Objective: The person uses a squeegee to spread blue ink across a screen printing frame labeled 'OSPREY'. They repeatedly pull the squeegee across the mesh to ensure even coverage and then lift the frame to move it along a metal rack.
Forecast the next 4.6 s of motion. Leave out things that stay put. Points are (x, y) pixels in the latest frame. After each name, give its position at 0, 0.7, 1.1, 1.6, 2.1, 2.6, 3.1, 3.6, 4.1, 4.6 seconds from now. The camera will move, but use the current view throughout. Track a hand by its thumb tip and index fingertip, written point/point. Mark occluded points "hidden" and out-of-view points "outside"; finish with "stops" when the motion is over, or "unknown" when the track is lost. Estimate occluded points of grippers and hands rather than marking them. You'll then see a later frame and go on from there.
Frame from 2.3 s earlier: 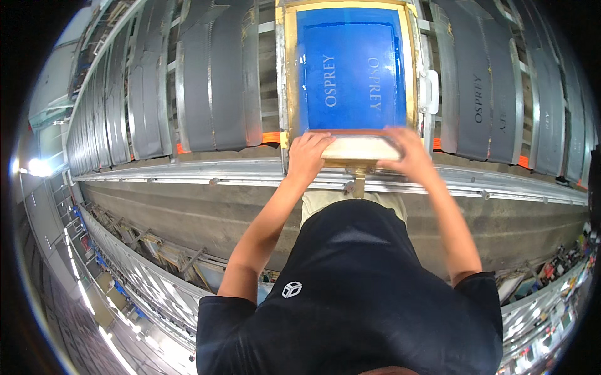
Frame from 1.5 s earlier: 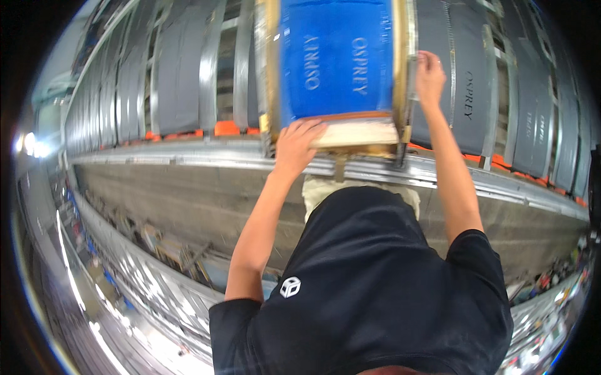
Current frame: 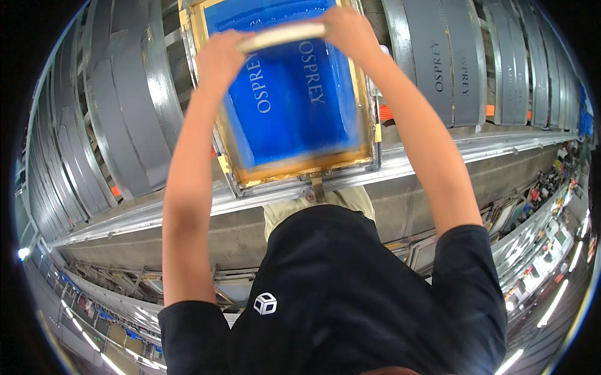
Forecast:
blue OSPREY screen printing frame: (285, 80) (285, 80) (285, 80) (285, 80) (233, 85) (140, 134) (150, 128) (139, 138) stops
wooden squeegee with orange blade: (283, 37) (280, 20) (286, 33) (313, 144) (277, 161) (170, 187) (174, 208) (122, 110) (151, 171) (126, 101)
left hand: (238, 51)/(252, 35) (233, 40)/(243, 28) (243, 50)/(249, 35) (271, 166)/(282, 149) (242, 184)/(245, 163) (153, 204)/(153, 189) (155, 217)/(156, 206) (111, 129)/(113, 116) (135, 179)/(138, 170) (112, 122)/(113, 110)
right hand: (321, 36)/(317, 23) (321, 20)/(318, 10) (330, 31)/(326, 22) (361, 104)/(366, 80) (340, 24)/(341, 19) (188, 85)/(192, 80) (185, 87)/(188, 80) (135, 108)/(129, 87) (181, 165)/(166, 154) (149, 90)/(144, 81)

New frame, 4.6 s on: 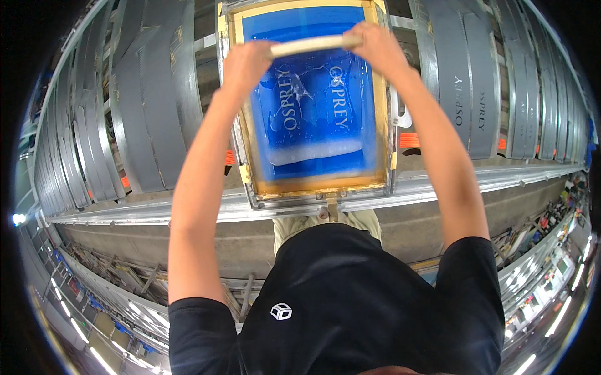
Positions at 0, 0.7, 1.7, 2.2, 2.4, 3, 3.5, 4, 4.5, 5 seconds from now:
blue OSPREY screen printing frame: (311, 97) (311, 97) (178, 123) (183, 125) (186, 123) (168, 132) stops
wooden squeegee with orange blade: (310, 45) (319, 168) (197, 182) (197, 208) (192, 195) (168, 84) (179, 169) (172, 67) (191, 190) (189, 196)
left hand: (269, 59)/(276, 46) (281, 170)/(294, 160) (180, 202)/(178, 184) (174, 217)/(177, 204) (169, 202)/(172, 190) (144, 102)/(149, 91) (158, 175)/(162, 163) (150, 86)/(153, 75) (170, 195)/(174, 184) (174, 208)/(170, 193)
right hand: (353, 50)/(348, 38) (356, 171)/(352, 153) (244, 87)/(247, 83) (235, 90)/(239, 82) (237, 92)/(243, 84) (195, 80)/(193, 68) (213, 162)/(198, 150) (194, 63)/(196, 54) (221, 189)/(213, 174) (232, 75)/(238, 70)

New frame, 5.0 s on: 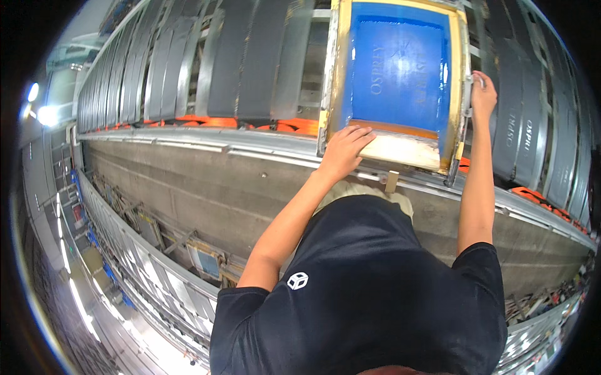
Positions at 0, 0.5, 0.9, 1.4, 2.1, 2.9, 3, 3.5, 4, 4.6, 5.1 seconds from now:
blue OSPREY screen printing frame: (398, 79) (254, 63) (260, 69) (254, 69) (252, 69) (252, 69) (252, 69) (252, 69) (218, 68) (175, 82) (182, 83)
wooden squeegee with orange blade: (394, 147) (259, 127) (254, 130) (255, 83) (250, 112) (267, 35) (263, 54) (253, 121) (219, 121) (172, 121) (166, 132)
left hand: (354, 154)/(370, 134) (232, 135)/(242, 118) (224, 141)/(234, 125) (228, 96)/(238, 79) (226, 119)/(236, 105) (241, 44)/(249, 34) (237, 62)/(244, 52) (226, 128)/(233, 116) (201, 133)/(205, 118) (160, 131)/(163, 119) (154, 137)/(157, 127)
right hand: (470, 75)/(469, 73) (329, 51)/(333, 50) (325, 54)/(329, 53) (320, 59)/(330, 53) (281, 116)/(275, 104) (289, 38)/(293, 31) (287, 60)/(290, 50) (306, 79)/(319, 70) (273, 40)/(279, 38) (202, 64)/(206, 62) (203, 65)/(208, 61)

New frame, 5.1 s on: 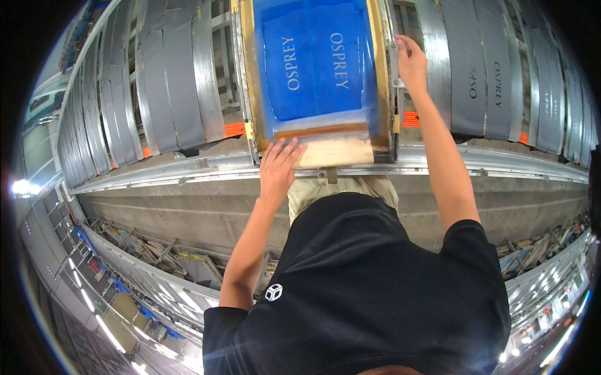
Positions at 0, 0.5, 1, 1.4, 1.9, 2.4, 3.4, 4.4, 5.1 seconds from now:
blue OSPREY screen printing frame: (315, 63) (317, 63) (317, 63) (317, 63) (317, 63) (317, 61) (178, 98) stops
wooden squeegee with orange blade: (328, 150) (311, 14) (320, 122) (316, 15) (322, 91) (329, 129) (191, 152) (171, 63) (177, 106)
left hand: (286, 162)/(303, 143) (272, 31)/(284, 19) (283, 131)/(296, 115) (276, 29)/(287, 16) (281, 103)/(295, 89) (290, 141)/(301, 123) (174, 162)/(176, 150) (155, 78)/(159, 68) (159, 116)/(163, 106)
right hand: (397, 42)/(396, 38) (348, 19)/(347, 8) (364, 125)/(354, 109) (353, 18)/(349, 7) (361, 97)/(356, 83) (399, 40)/(404, 35) (222, 64)/(227, 60) (189, 62)/(190, 49) (200, 100)/(190, 90)

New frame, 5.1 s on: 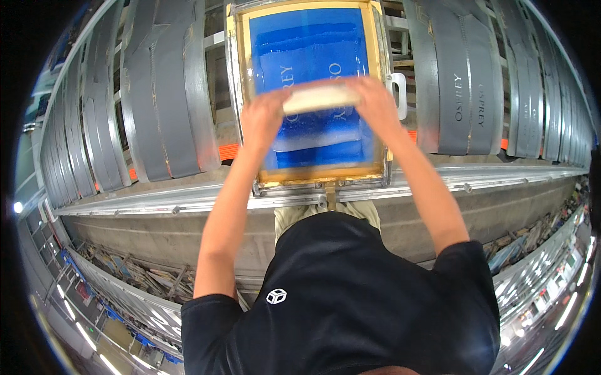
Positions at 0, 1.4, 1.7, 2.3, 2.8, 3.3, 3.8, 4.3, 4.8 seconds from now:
blue OSPREY screen printing frame: (311, 91) (310, 90) (202, 112) (193, 118) (187, 120) stops
wooden squeegee with orange blade: (319, 97) (327, 163) (232, 170) (208, 178) (194, 129) (191, 99) (195, 147) (191, 77) (203, 173)
left hand: (275, 105)/(288, 92) (288, 174)/(296, 159) (211, 189)/(210, 172) (188, 194)/(190, 179) (172, 143)/(177, 131) (168, 111)/(173, 100) (171, 155)/(176, 144) (166, 90)/(173, 83) (181, 177)/(186, 169)
right hand: (358, 99)/(348, 83) (395, 55)/(394, 53) (281, 67)/(283, 64) (252, 80)/(256, 76) (243, 88)/(250, 75) (217, 95)/(211, 85) (227, 146)/(213, 131) (214, 71)/(212, 66) (230, 171)/(223, 156)

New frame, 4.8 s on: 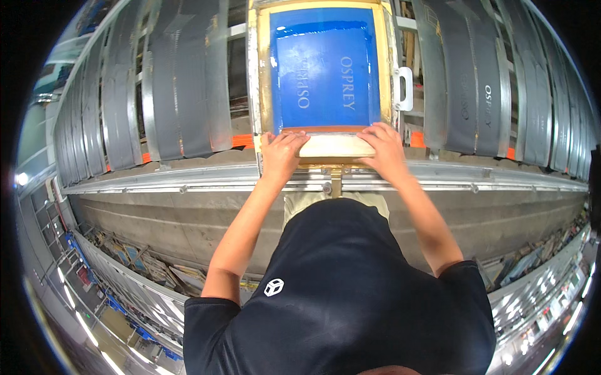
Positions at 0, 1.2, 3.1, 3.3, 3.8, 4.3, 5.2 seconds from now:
blue OSPREY screen printing frame: (325, 82) (196, 106) (195, 107) (195, 107) (195, 107) (196, 107) (127, 136)
wooden squeegee with orange blade: (332, 143) (211, 156) (199, 90) (200, 54) (204, 140) (209, 156) (146, 168)
left hand: (294, 146)/(306, 136) (189, 170)/(191, 155) (179, 100)/(186, 92) (180, 66)/(187, 60) (184, 146)/(192, 136) (192, 167)/(194, 153) (134, 178)/(134, 168)
right hand: (367, 147)/(365, 128) (245, 74)/(249, 72) (220, 88)/(212, 80) (217, 53)/(219, 43) (228, 140)/(219, 128) (264, 64)/(269, 60) (150, 111)/(155, 107)

